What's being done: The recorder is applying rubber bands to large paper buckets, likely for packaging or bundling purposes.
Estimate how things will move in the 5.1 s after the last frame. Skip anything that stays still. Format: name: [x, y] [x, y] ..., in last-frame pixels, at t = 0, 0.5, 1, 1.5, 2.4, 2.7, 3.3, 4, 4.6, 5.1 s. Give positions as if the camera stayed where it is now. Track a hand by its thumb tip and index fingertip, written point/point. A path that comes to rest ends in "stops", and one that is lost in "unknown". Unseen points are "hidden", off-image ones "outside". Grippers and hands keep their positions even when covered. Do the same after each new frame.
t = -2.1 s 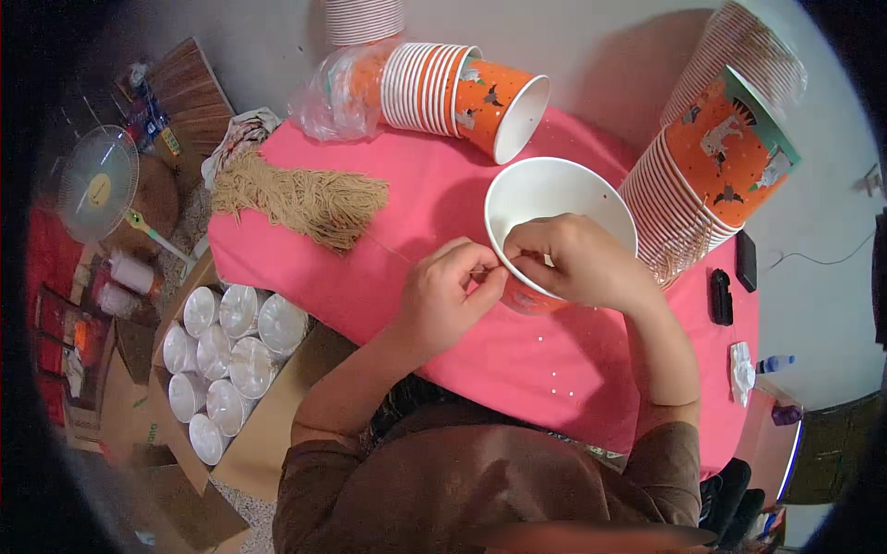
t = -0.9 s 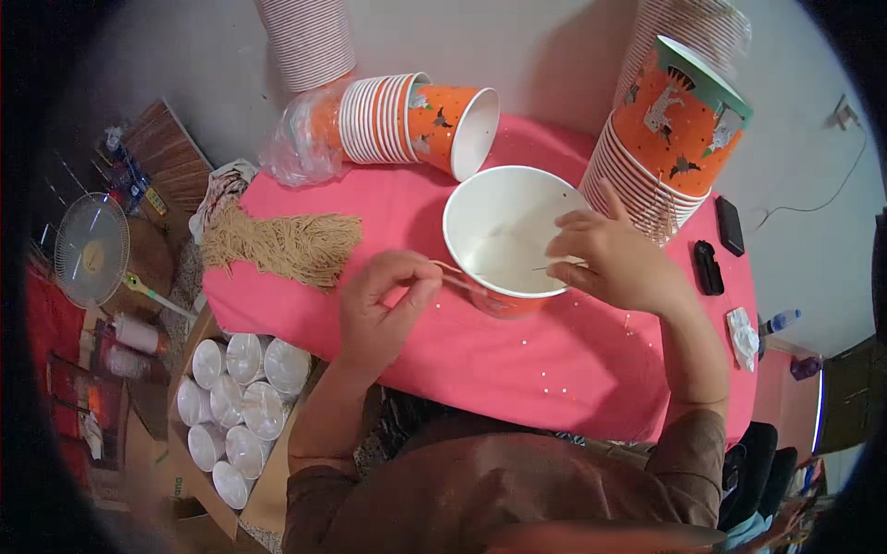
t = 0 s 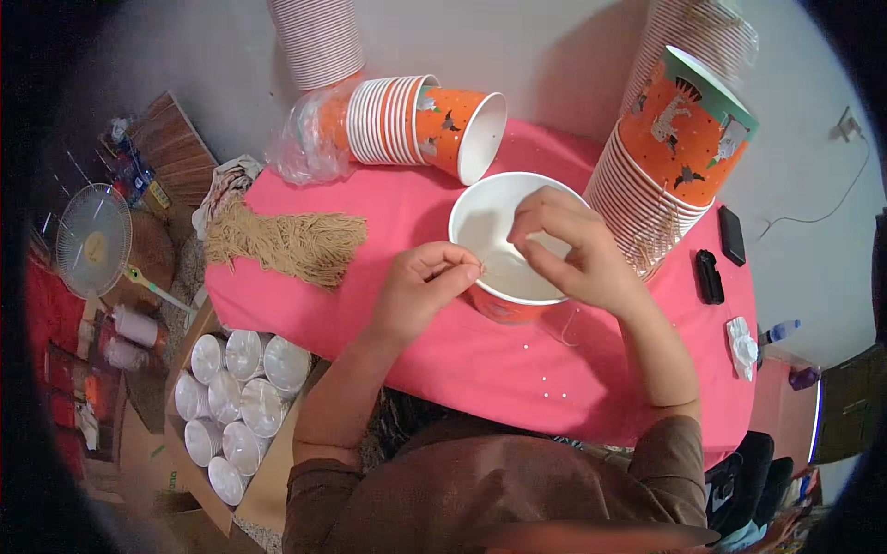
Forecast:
piece of tan twine: [502, 263] [504, 260] [490, 301] [488, 305] [480, 291] [481, 288] [495, 267] [497, 275] [534, 236] [537, 242]
left hand: [475, 269]/[481, 268] [462, 275]/[467, 271] [460, 287]/[468, 285] [470, 283]/[464, 281] [459, 277]/[462, 278] [458, 281]/[466, 279] [458, 294]/[464, 289] [485, 283]/[482, 275] [468, 289]/[465, 285] [503, 336]/[507, 304]
right hand: [521, 251]/[519, 240] [520, 264]/[526, 254] [481, 281]/[490, 271] [476, 280]/[500, 283] [481, 292]/[487, 279] [486, 293]/[489, 281] [514, 274]/[513, 264] [514, 300]/[513, 276] [585, 233]/[584, 203] [576, 240]/[586, 225]

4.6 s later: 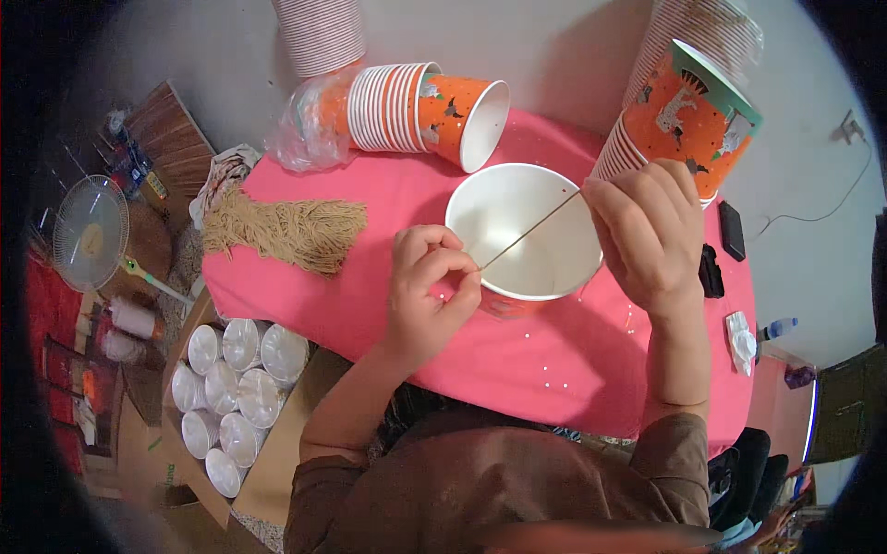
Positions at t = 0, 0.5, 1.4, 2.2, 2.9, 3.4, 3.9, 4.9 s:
orange printed paper bucket: [523, 238] [521, 236] [497, 224] [497, 224] [497, 224] [505, 224] [526, 228] [529, 231]
piece of tan twine: [541, 223] [544, 228] [550, 193] [515, 206] [478, 231] [487, 226] [506, 223] [510, 231]
left hand: [472, 276]/[468, 271] [506, 324]/[511, 292] [504, 293]/[516, 285] [462, 297]/[462, 299] [492, 288]/[486, 277] [481, 299]/[483, 283] [473, 324]/[490, 305] [475, 323]/[491, 302]
right hand: [592, 221]/[593, 190] [582, 227]/[594, 212] [587, 222]/[584, 209] [575, 209]/[568, 168] [526, 278]/[522, 275] [535, 276]/[537, 267] [532, 301]/[539, 294] [522, 308]/[526, 302]

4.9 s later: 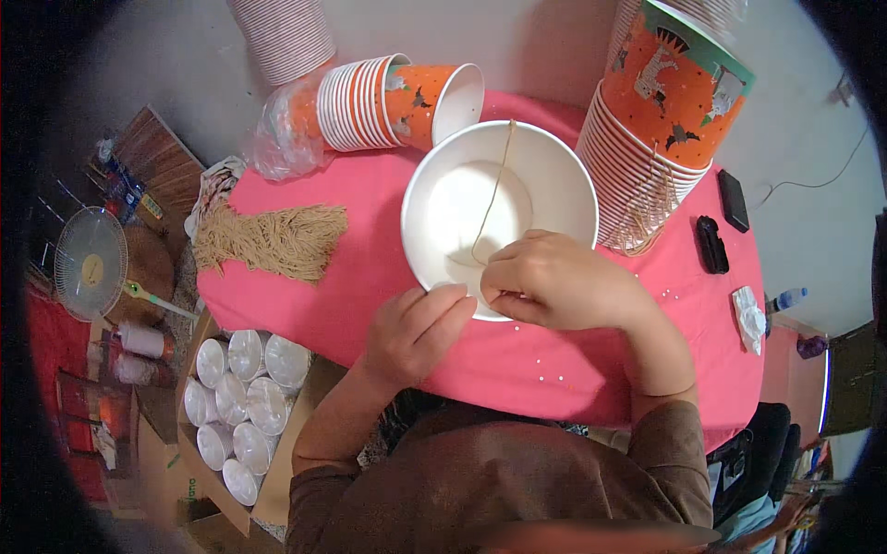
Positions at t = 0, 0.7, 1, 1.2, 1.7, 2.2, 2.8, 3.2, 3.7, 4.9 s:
piece of tan twine: [484, 222] [502, 208] [486, 245] [475, 243] [478, 224] [484, 212] [489, 227] [480, 236] [474, 246] [461, 253]
left hand: [457, 321]/[469, 299] [472, 280]/[466, 272] [389, 231]/[392, 230] [403, 225]/[407, 215] [448, 239]/[458, 234] [460, 241]/[468, 236] [448, 255]/[454, 245] [447, 264]/[457, 258] [464, 268]/[458, 264] [437, 262]/[443, 263]
right hand: [503, 303]/[507, 295] [498, 279]/[498, 270] [521, 228]/[510, 215] [502, 231]/[492, 215] [485, 216]/[485, 216] [487, 207]/[486, 198] [505, 226]/[510, 221] [474, 257]/[480, 249] [471, 253]/[480, 250] [468, 271]/[466, 257]

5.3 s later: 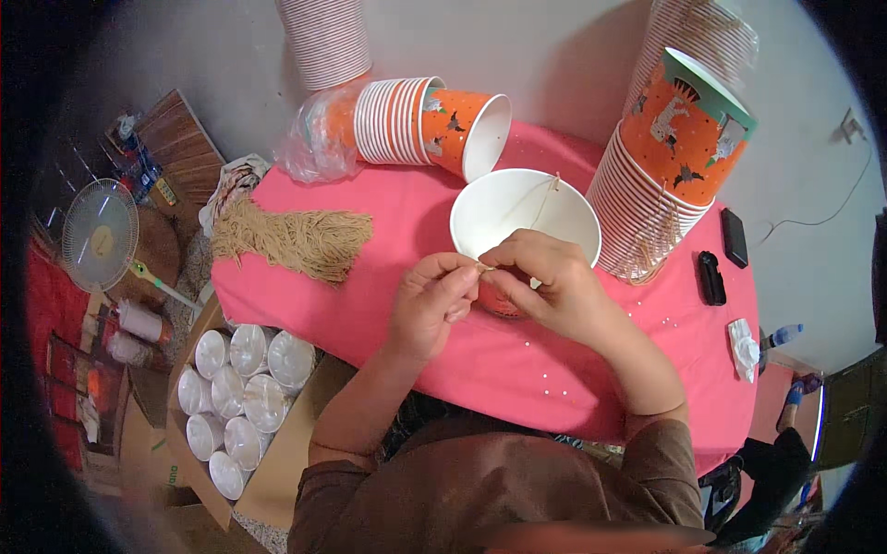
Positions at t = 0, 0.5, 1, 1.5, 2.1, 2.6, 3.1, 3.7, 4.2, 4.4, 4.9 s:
orange printed paper bucket: [523, 242] [523, 242] [523, 242] [523, 242] [523, 246] [514, 228] [746, 60] [683, 120] stops
piece of tan twine: [491, 265] [506, 250] [502, 256] [516, 248] [562, 233] [513, 197] [602, 189] [665, 186] [670, 194] hidden hidden
left hand: [463, 269]/[477, 269] [466, 276]/[472, 278] [470, 269]/[471, 255] [471, 278]/[467, 273] [457, 278]/[472, 239] [430, 182]/[440, 179] [454, 208]/[457, 199] [451, 229]/[456, 223] [452, 228]/[458, 225] [459, 228]/[463, 228] [449, 219]/[452, 215]
right hand: [493, 281]/[493, 266] [523, 261]/[521, 251] [523, 267]/[520, 256] [544, 265]/[534, 242] [594, 224]/[596, 217] [574, 327]/[557, 249] unknown

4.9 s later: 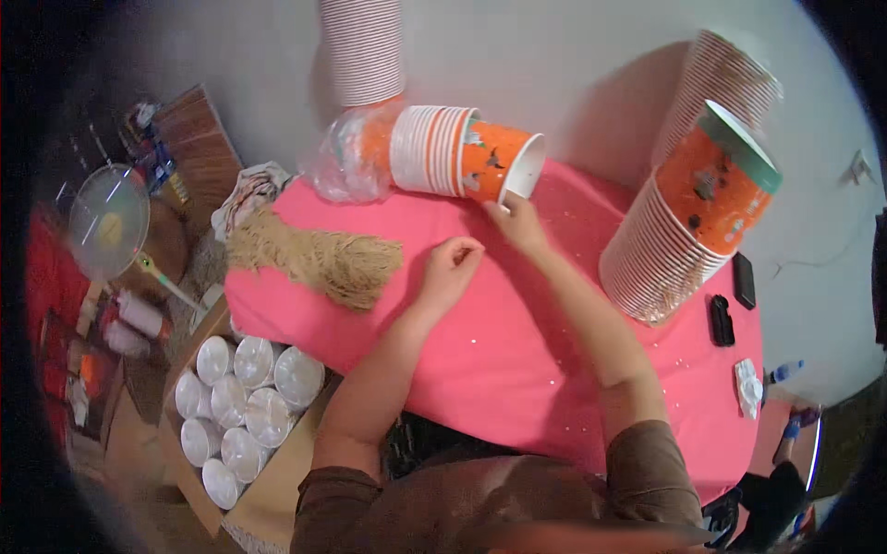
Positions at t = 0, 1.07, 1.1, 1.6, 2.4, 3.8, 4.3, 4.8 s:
orange printed paper bucket: [502, 165] [526, 243] [527, 243] [529, 243] [527, 244] stops
piece of tan twine: hidden hidden hidden hidden [344, 250] [472, 304] [450, 274] [460, 267]
left hand: [474, 255]/[477, 251] [368, 232]/[364, 234] [368, 231]/[363, 233] [376, 217]/[373, 216] [340, 256]/[339, 251] [454, 308]/[452, 302] [459, 274]/[454, 272] [466, 263]/[461, 261]
right hand: [486, 205]/[490, 194] [526, 295]/[533, 284] [525, 296]/[533, 284] [525, 296]/[532, 286] [526, 293]/[535, 287] [499, 313]/[504, 300] [514, 277]/[511, 260] [508, 258]/[505, 249]

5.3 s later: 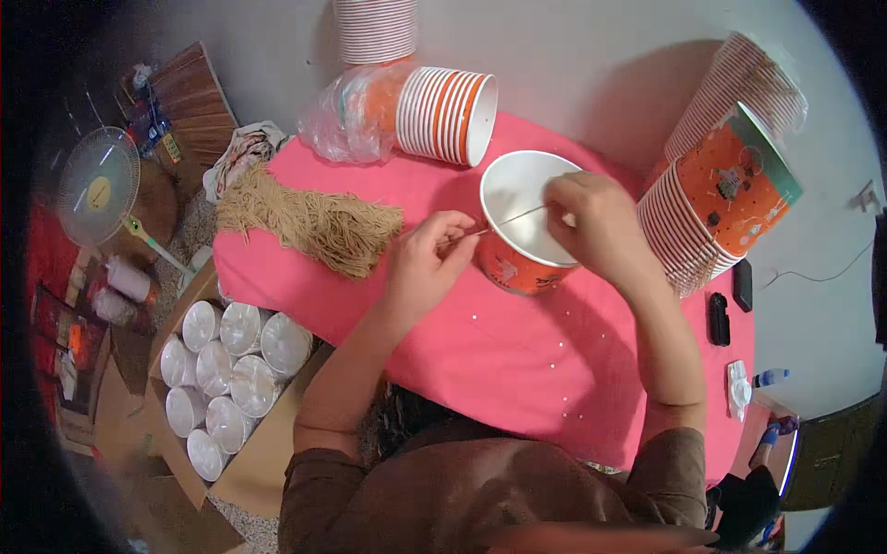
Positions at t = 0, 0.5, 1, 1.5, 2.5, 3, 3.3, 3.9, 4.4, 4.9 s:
piece of tan twine: [499, 224] [606, 269] [575, 273] [548, 262] [543, 249] [542, 249] [526, 269] [534, 291] [544, 303] [514, 273]
left hand: [472, 239]/[468, 225] [442, 286]/[453, 278] [492, 280]/[500, 277] [508, 234]/[511, 235] [510, 245]/[511, 247] [504, 261]/[506, 253] [506, 267]/[510, 265] [506, 277]/[506, 269] [507, 265]/[505, 259] [496, 266]/[499, 265]
right hand: [561, 215]/[565, 208] [760, 279]/[764, 278] [614, 290]/[625, 263] [573, 272]/[580, 267] [549, 260]/[557, 248] [567, 255]/[572, 248] [532, 269]/[541, 262] [526, 266]/[536, 264] [521, 257]/[538, 269] [525, 279]/[528, 271]

